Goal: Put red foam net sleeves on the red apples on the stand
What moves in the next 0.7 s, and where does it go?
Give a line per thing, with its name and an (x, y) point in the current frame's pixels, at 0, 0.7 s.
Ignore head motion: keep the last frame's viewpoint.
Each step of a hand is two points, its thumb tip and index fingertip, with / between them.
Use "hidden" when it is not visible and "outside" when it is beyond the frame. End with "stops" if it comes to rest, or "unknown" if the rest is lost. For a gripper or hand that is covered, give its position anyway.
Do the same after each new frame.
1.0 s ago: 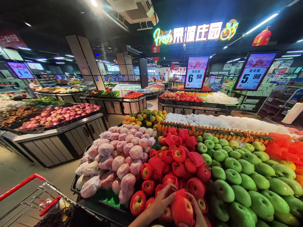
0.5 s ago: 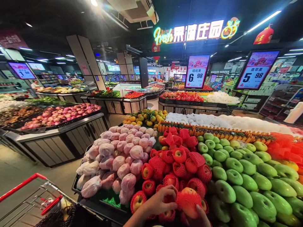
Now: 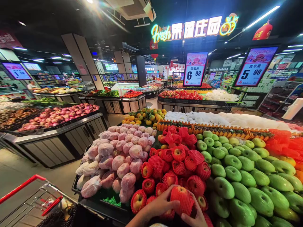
red apple in red foam net: (182, 201) (158, 144)

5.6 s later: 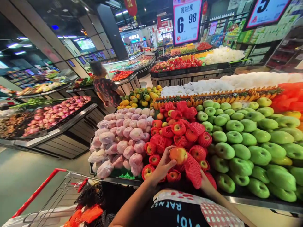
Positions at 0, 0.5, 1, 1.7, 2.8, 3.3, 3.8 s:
red-yellow apple: (178, 155) (179, 164) (174, 157) (183, 168) (177, 169) (181, 169) (179, 164)
red foam net sleeve: hidden hidden hidden (196, 173) (176, 170) (180, 168) (179, 163)
left hand: (176, 159)/(175, 147) (180, 173)/(177, 156) (171, 159)/(171, 148) (183, 171)/(181, 160) (174, 165)/(175, 161) (173, 161)/(179, 161) (177, 167)/(180, 156)

